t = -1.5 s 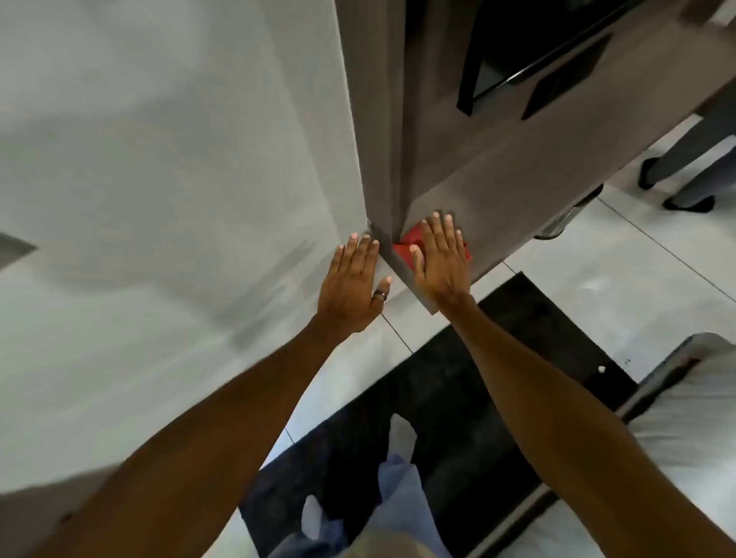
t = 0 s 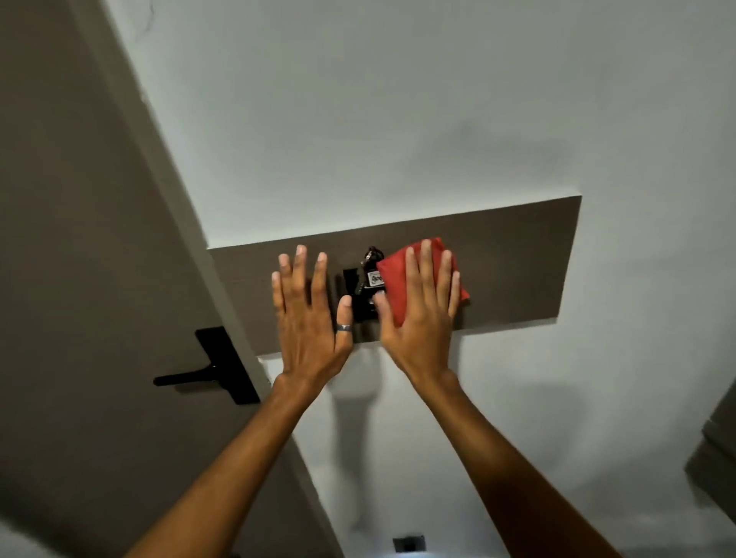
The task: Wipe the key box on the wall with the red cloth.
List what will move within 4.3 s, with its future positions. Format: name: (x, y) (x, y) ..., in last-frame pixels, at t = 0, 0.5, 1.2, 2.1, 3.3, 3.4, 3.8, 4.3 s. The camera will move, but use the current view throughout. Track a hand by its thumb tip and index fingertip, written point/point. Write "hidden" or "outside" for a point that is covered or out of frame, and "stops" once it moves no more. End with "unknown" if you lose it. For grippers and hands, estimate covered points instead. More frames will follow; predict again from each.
red cloth: (419, 280) (428, 276) (422, 276) (441, 272) (427, 268) (435, 265) (435, 271) (470, 254)
left hand: (341, 292)/(314, 253) (329, 275)/(316, 239) stops
right hand: (383, 291)/(418, 249) (411, 283)/(416, 250) (399, 289)/(401, 256) (416, 276)/(424, 249) (399, 279)/(401, 245) (409, 287)/(405, 253) (409, 277)/(411, 250) (445, 251)/(452, 221)

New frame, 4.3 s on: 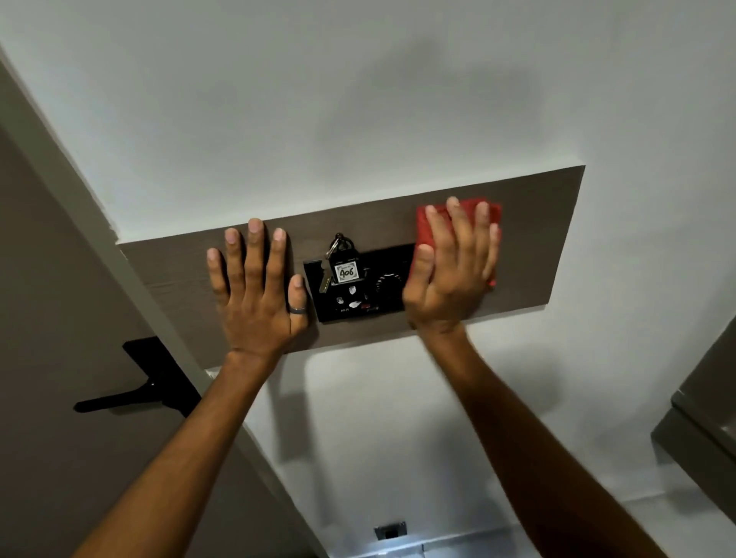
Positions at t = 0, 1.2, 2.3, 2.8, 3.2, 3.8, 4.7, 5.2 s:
red cloth: (458, 239) (407, 246) (412, 261) (370, 284) (353, 298) (386, 290) (412, 261) (528, 367)
left hand: (288, 273)/(266, 230) (289, 273)/(266, 229) (290, 274)/(267, 230) (288, 273)/(267, 230) (286, 273)/(267, 230) (285, 275)/(267, 233) (287, 275)/(267, 231) (422, 357)/(415, 313)
right hand: (428, 237)/(435, 200) (373, 259)/(370, 220) (369, 269)/(374, 234) (328, 299)/(332, 264) (315, 301)/(317, 272) (349, 310)/(342, 275) (373, 276)/(374, 237) (545, 325)/(518, 340)

